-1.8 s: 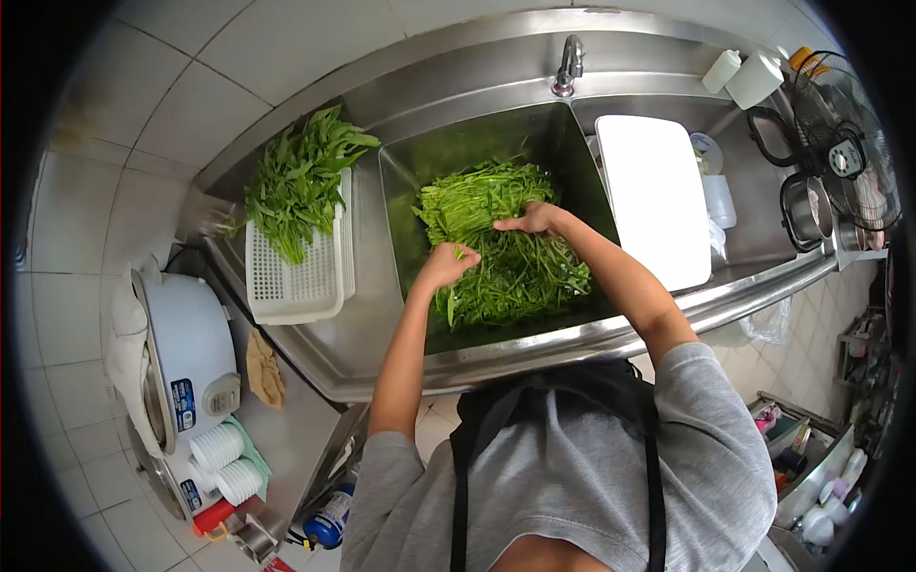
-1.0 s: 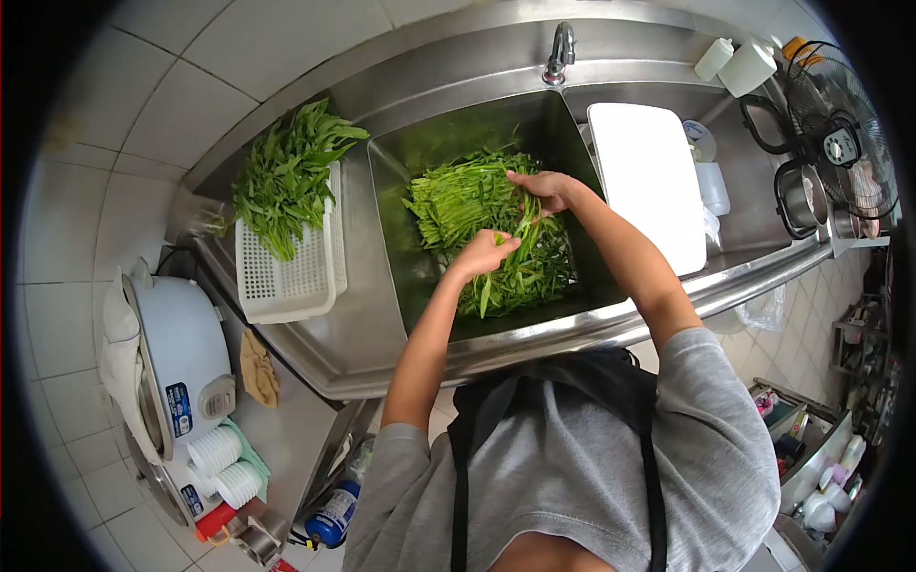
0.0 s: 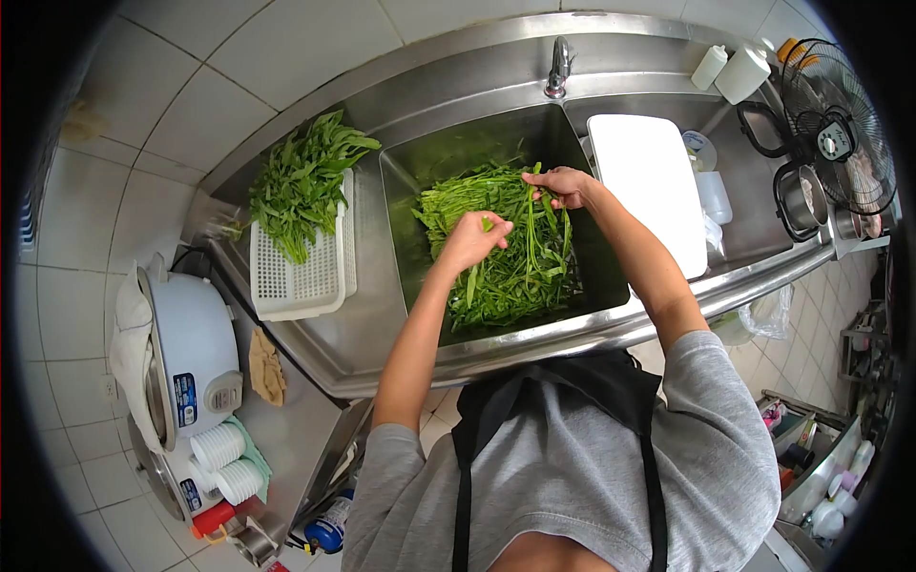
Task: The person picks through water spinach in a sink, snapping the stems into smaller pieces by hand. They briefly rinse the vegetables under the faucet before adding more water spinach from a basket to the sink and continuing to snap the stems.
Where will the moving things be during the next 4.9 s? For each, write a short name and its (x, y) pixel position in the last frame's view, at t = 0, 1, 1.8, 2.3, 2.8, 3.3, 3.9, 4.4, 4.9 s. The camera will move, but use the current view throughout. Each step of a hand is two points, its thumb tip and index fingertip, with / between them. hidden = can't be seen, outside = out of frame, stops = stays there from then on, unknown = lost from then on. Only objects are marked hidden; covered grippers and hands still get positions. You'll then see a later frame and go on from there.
large bunch of water spinach: hidden hidden hidden hidden hidden (478, 174) (476, 188) (492, 143) (463, 111)
handful of water spinach leaves: (474, 269) (491, 250) (460, 246) (462, 289) (453, 298) (453, 296) (452, 294) (453, 298) (425, 199)
few water spinach stalks: (541, 214) (530, 206) (539, 249) hidden hidden hidden hidden hidden hidden
left hand: (511, 226)/(505, 230) (511, 209)/(512, 215) (458, 204)/(458, 217) (465, 255)/(465, 270) (458, 267)/(458, 279) (455, 263)/(453, 274) (455, 261)/(452, 272) (454, 261)/(452, 270) (437, 166)/(427, 162)
right hand: (522, 174)/(531, 188) (515, 176)/(522, 192) (537, 254)/(542, 241) (499, 226)/(497, 212) (465, 200)/(460, 188) (471, 176)/(471, 157) (481, 192)/(477, 180) (480, 130)/(472, 128) (455, 98)/(445, 95)

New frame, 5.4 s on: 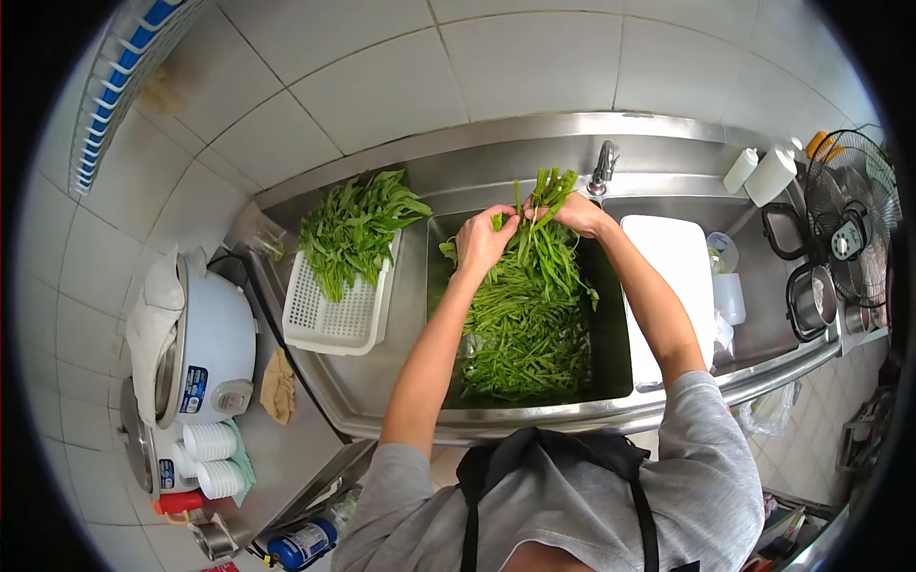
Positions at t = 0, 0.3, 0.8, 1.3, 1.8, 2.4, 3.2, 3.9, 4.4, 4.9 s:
large bunch of water spinach: (548, 229) (557, 234) (569, 237) (553, 242) (558, 254) (559, 287) (571, 272) (577, 259) (561, 266) (560, 265)
handful of water spinach leaves: (487, 252) (460, 240) (454, 276) (478, 290) (481, 285) (520, 319) (481, 301) (440, 323) (517, 314) (486, 313)
left hand: (519, 219)/(510, 216) (480, 204)/(473, 206) (481, 235)/(476, 239) (507, 259)/(501, 255) (501, 242)/(502, 253) (551, 293)/(540, 292) (501, 259)/(498, 266) (495, 325)/(482, 318) (546, 286)/(537, 285) (524, 289)/(519, 289)
right hand: (531, 216)/(526, 211) (542, 216)/(537, 210) (546, 200)/(543, 194) (522, 216)/(524, 209) (526, 238)/(532, 227) (536, 251)/(538, 253) (544, 246)/(544, 240) (561, 216)/(559, 216) (536, 222)/(542, 228) (536, 239)/(537, 231)

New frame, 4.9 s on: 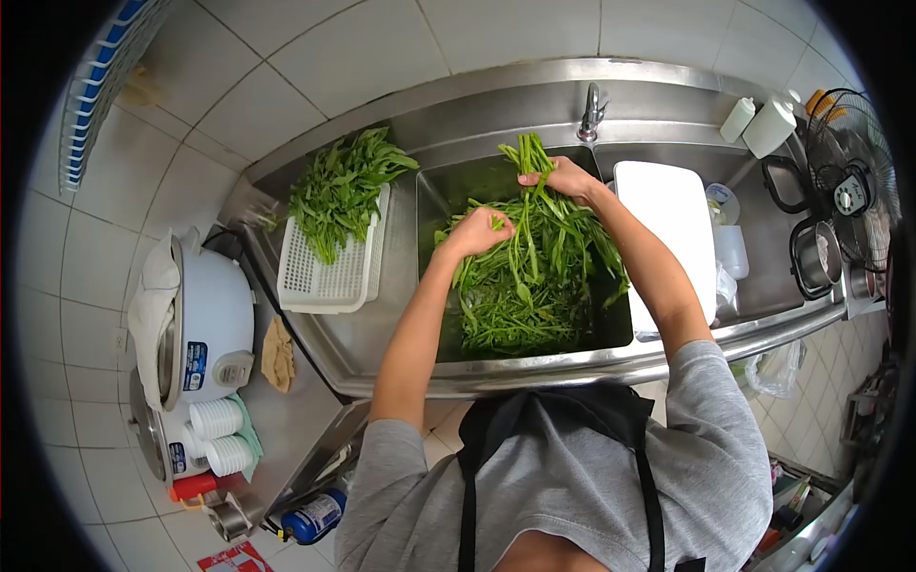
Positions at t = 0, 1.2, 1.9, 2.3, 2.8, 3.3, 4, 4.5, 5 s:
handful of water spinach leaves: (475, 260) (466, 245) (481, 250) (480, 259) (484, 258) (473, 260) (480, 265) (462, 261) (480, 258)
left hand: (513, 233)/(508, 234) (448, 196)/(455, 204) (517, 211)/(506, 209) (518, 224)/(511, 228) (519, 224)/(508, 223) (511, 228)/(504, 232) (502, 216)/(500, 224) (452, 214)/(459, 219) (518, 221)/(504, 222)
right hand: (520, 180)/(523, 175) (533, 172)/(540, 173) (517, 169)/(521, 167) (516, 173)/(517, 170) (518, 169)/(522, 171) (514, 177)/(521, 178) (510, 175)/(519, 179) (523, 159)/(531, 166) (511, 188)/(515, 184)

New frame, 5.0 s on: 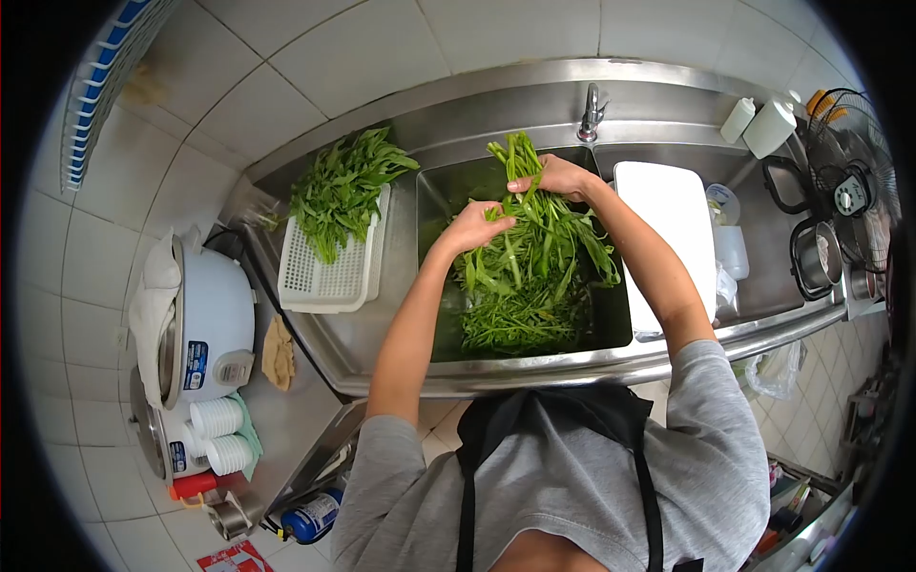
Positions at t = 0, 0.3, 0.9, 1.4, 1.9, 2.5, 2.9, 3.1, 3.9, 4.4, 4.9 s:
large bunch of water spinach: (544, 212) (567, 219) (556, 218) (551, 217) (545, 216) (547, 223) (560, 223) (578, 228) (562, 231) (569, 226) (556, 228)
handful of water spinach leaves: (479, 257) (453, 279) (495, 273) (481, 275) (486, 264) (478, 259) (462, 279) (447, 294) (474, 278) (438, 304) (480, 274)
left hand: (518, 221)/(504, 222) (487, 239)/(477, 243) (534, 240)/(522, 237) (523, 238)/(513, 241) (519, 223)/(515, 226) (470, 215)/(475, 218) (485, 237)/(477, 243) (473, 257)/(464, 259) (512, 234)/(507, 240) (473, 272)/(463, 274) (515, 228)/(509, 233)
right hand: (511, 188)/(515, 184) (542, 207)/(543, 199) (533, 192)/(529, 187) (520, 192)/(526, 191) (516, 183)/(514, 187) (515, 197)/(517, 200) (534, 201)/(533, 198) (553, 204)/(553, 201) (532, 215)/(534, 212) (548, 213)/(540, 206) (527, 203)/(528, 202)

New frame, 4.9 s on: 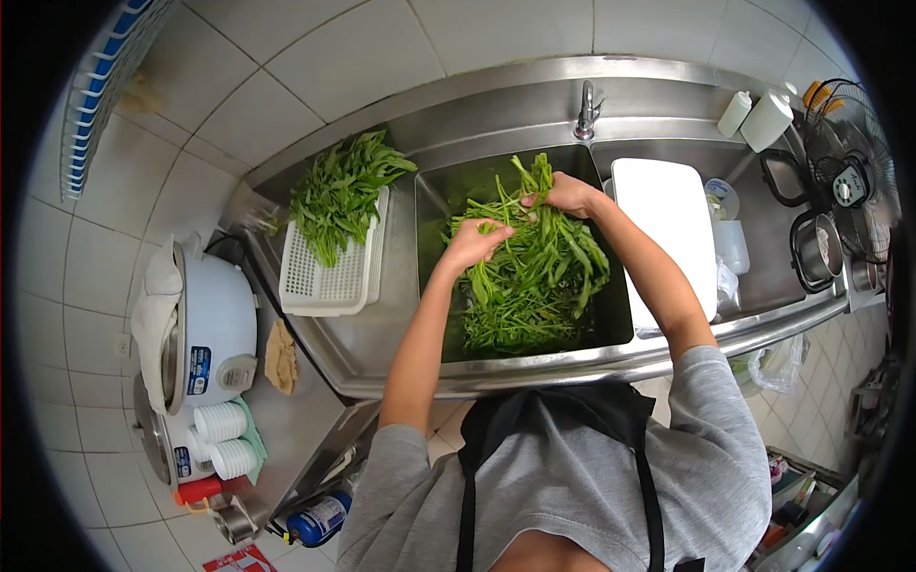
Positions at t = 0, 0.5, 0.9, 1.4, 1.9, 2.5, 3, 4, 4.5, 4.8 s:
large bunch of water spinach: (554, 226) (551, 220) (554, 216) (546, 211) (547, 224) (552, 256) (553, 243) (563, 230) (556, 231) (548, 234)
handful of water spinach leaves: (479, 275) (476, 278) (471, 288) (455, 281) (481, 259) (463, 286) (476, 300) (421, 278) (457, 278) (476, 269)
left hand: (513, 227)/(507, 233) (515, 231)/(521, 236) (507, 248)/(515, 252) (475, 228)/(464, 230) (497, 210)/(497, 217) (467, 230)/(465, 237) (510, 267)/(506, 268) (454, 232)/(444, 237) (502, 235)/(493, 233) (513, 226)/(507, 229)
right hand: (525, 203)/(526, 201) (514, 184)/(517, 194) (513, 184)/(524, 189) (510, 188)/(517, 191) (508, 196)/(510, 197) (522, 225)/(518, 233) (521, 211)/(524, 221) (520, 205)/(528, 210) (512, 205)/(520, 209) (505, 203)/(515, 210)

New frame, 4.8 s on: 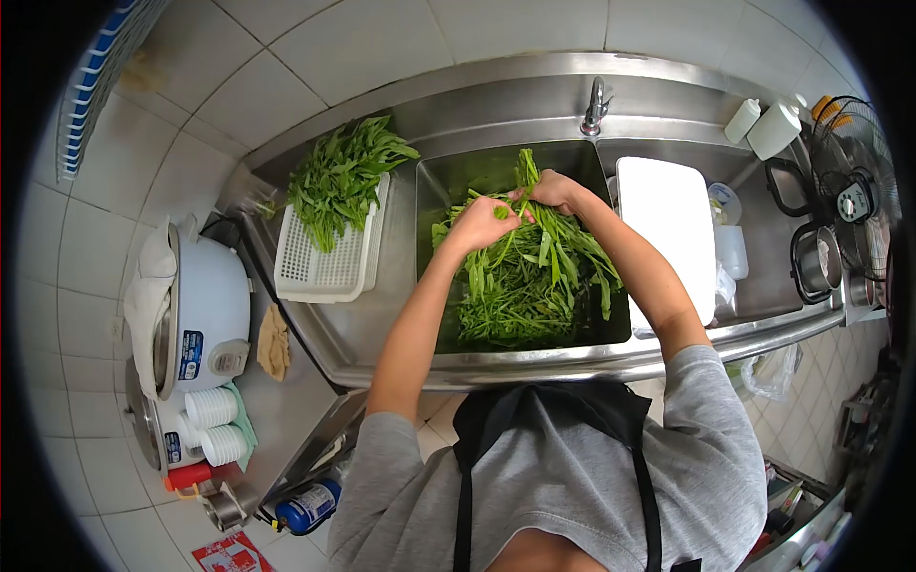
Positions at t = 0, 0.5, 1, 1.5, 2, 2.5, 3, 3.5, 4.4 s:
large bunch of water spinach: (551, 229) (546, 221) (549, 224) (557, 220) (566, 205) (569, 207) (548, 229) (549, 240) (547, 227)
handful of water spinach leaves: (477, 260) (471, 254) (477, 280) (466, 287) (425, 284) (429, 279) (469, 275) (479, 295) (467, 286)
left hand: (516, 219)/(509, 222) (457, 209)/(465, 217) (518, 244)/(511, 243) (505, 255)/(498, 254) (456, 241)/(454, 241) (480, 239)/(475, 235) (515, 238)/(503, 234) (510, 259)/(502, 253) (503, 246)/(502, 249)
right hand: (509, 195)/(518, 202) (514, 176)/(518, 188) (517, 180)/(520, 192) (517, 196)/(519, 199) (532, 177)/(534, 179) (539, 173)/(541, 181) (503, 198)/(507, 203) (519, 199)/(518, 207) (511, 206)/(524, 210)

